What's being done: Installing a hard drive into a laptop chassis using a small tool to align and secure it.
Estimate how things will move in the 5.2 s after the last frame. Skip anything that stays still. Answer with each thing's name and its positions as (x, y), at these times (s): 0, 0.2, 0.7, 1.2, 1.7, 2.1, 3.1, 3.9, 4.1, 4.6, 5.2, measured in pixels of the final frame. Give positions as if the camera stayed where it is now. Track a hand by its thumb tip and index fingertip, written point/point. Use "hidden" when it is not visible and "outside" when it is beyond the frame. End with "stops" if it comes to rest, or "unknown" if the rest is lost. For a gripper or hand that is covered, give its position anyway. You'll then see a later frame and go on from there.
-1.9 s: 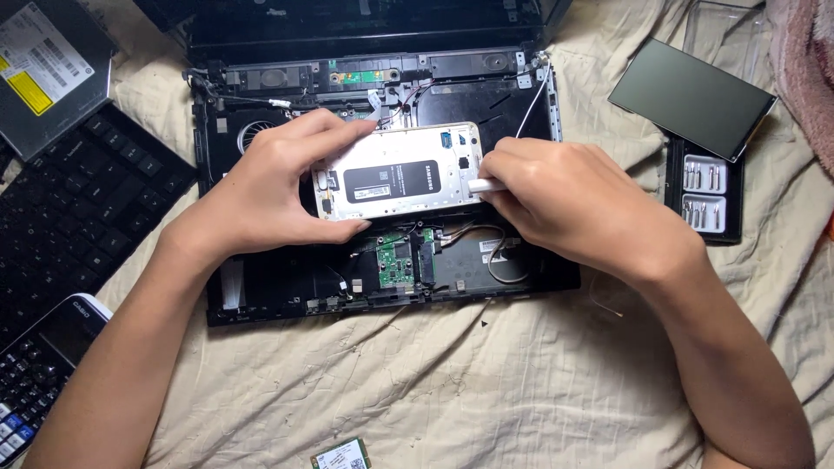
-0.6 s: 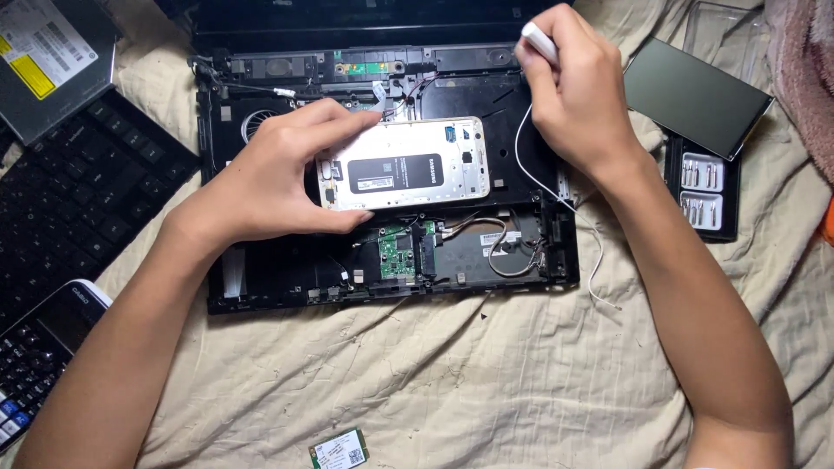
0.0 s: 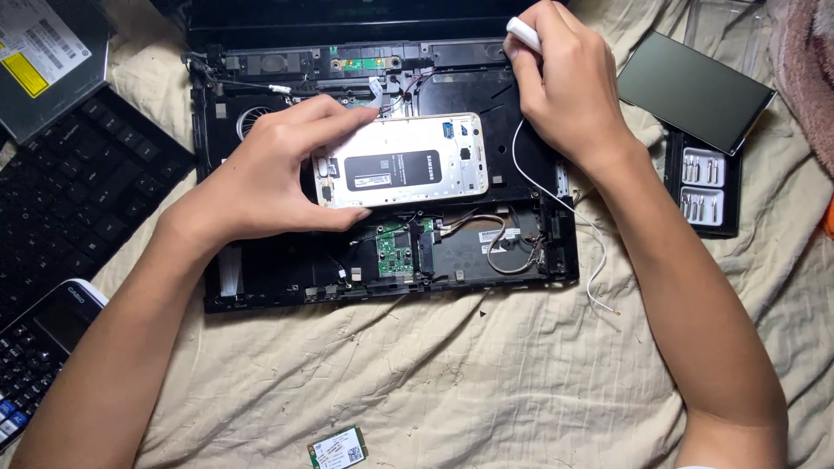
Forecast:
white precision screwdriver: (524, 34) (526, 33) (620, 23) (508, 162) (496, 168) (480, 175) hidden hidden (487, 168) (485, 174) (485, 181)
right hand: (523, 46)/(520, 50) (520, 42)/(519, 49) (579, 12)/(593, 59) (475, 174)/(488, 171) (465, 180)/(479, 175) (456, 184)/(490, 179) (462, 167)/(449, 155) (474, 184)/(438, 159) (453, 172)/(461, 139) (457, 186)/(463, 152) (473, 191)/(461, 159)

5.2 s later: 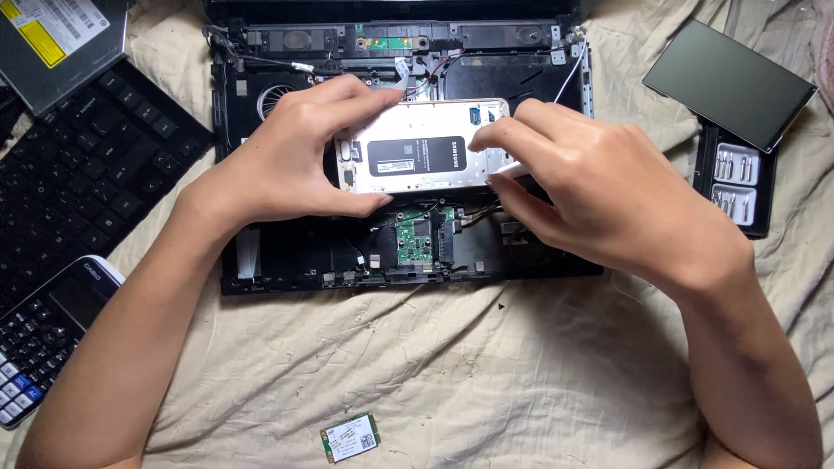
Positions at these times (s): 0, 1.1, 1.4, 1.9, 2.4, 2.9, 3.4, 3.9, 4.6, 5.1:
white precision screwdriver: (513, 169) (510, 168) (513, 167) (515, 166) (515, 169) (517, 165) (597, 47) (591, 39) (580, 41) (608, 61)
right hand: (500, 179)/(490, 145) (508, 178)/(491, 152) (509, 176)/(490, 151) (488, 177)/(495, 157) (510, 181)/(491, 157) (515, 177)/(492, 153) (587, 49)/(573, 35) (588, 42)/(571, 29) (574, 44)/(561, 33) (588, 43)/(578, 34)

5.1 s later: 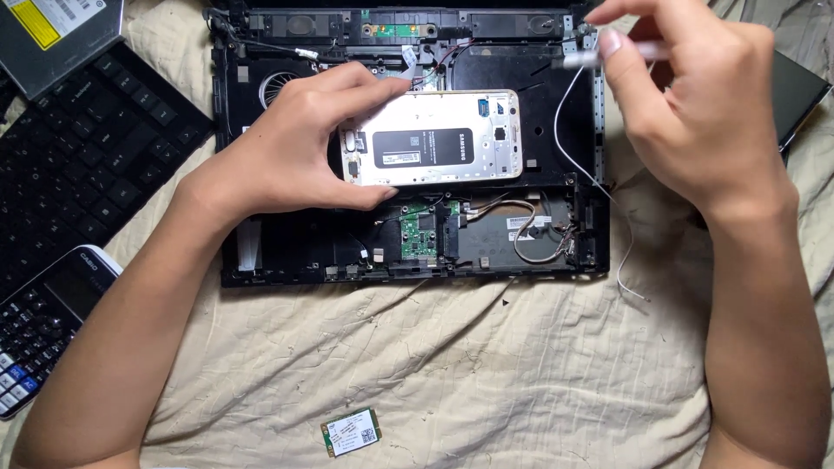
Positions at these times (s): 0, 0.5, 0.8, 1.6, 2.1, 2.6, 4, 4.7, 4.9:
white precision screwdriver: (625, 53) (513, 133) (506, 137) (503, 140) (496, 144) (495, 146) (516, 139) (524, 132) (531, 131)
right hand: (606, 34)/(596, 25) (523, 115)/(515, 104) (517, 119)/(509, 108) (504, 107)/(516, 113) (508, 111)/(480, 67) (506, 123)/(480, 67) (504, 152)/(492, 112) (506, 146)/(496, 97) (504, 138)/(500, 111)

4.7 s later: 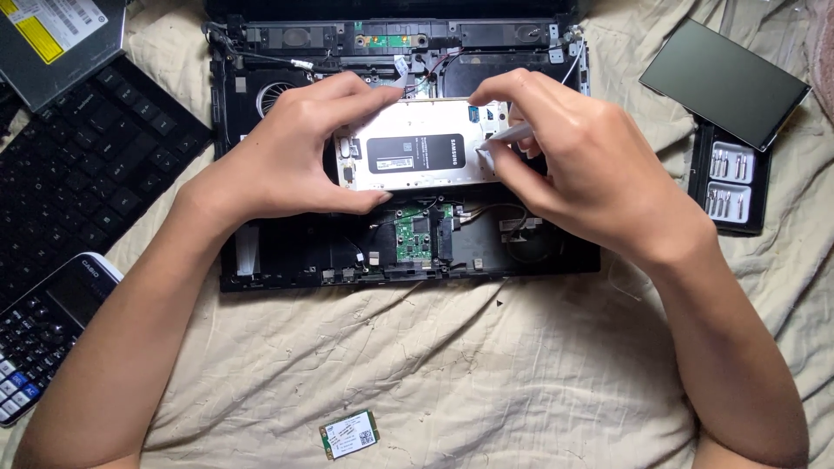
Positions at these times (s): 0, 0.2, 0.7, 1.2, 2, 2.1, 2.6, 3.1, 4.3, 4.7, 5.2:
white precision screwdriver: (511, 134) (517, 134) (499, 134) (507, 138) (507, 136) (517, 135) (519, 130) (519, 133) (533, 118) (556, 99) (609, 28)
right hand: (494, 148)/(482, 102) (492, 141)/(487, 115) (481, 133)/(493, 129) (490, 157)/(476, 114) (482, 144)/(494, 132) (492, 147)/(485, 119) (501, 147)/(489, 115) (507, 147)/(489, 115) (494, 122)/(501, 121) (516, 98)/(528, 119) (572, 21)/(588, 8)

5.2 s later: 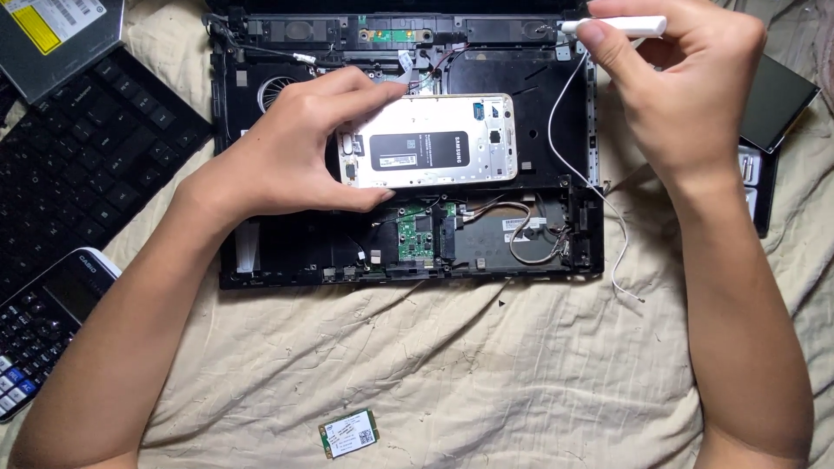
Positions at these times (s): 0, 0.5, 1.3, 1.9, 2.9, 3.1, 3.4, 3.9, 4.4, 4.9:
white precision screwdriver: (618, 26) (586, 43) (547, 83) (539, 82) (538, 83) (537, 86) (497, 87) stops
right hand: (580, 18)/(597, 5) (547, 41)/(567, 25) (511, 73)/(532, 89) (502, 69)/(520, 81) (504, 69)/(524, 85) (503, 72)/(524, 86) (486, 39)/(501, 53) (494, 57)/(460, 20) (469, 61)/(484, 48) (496, 71)/(488, 42)

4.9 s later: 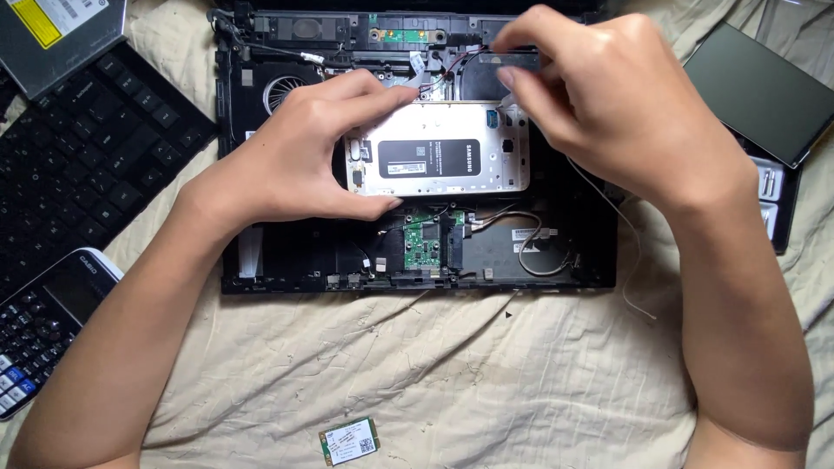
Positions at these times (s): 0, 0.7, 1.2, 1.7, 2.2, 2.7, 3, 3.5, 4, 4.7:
white precision screwdriver: (513, 95) (513, 98) (517, 100) (539, 88) (549, 85) (548, 79) (549, 77) (540, 82) (554, 73) (517, 93)
right hand: (515, 77)/(508, 46) (519, 80)/(511, 56) (504, 68)/(518, 61) (527, 98)/(504, 61) (512, 78)/(525, 53) (511, 76)/(525, 61) (504, 82)/(519, 67) (522, 94)/(511, 60) (507, 92)/(519, 71) (506, 102)/(514, 92)

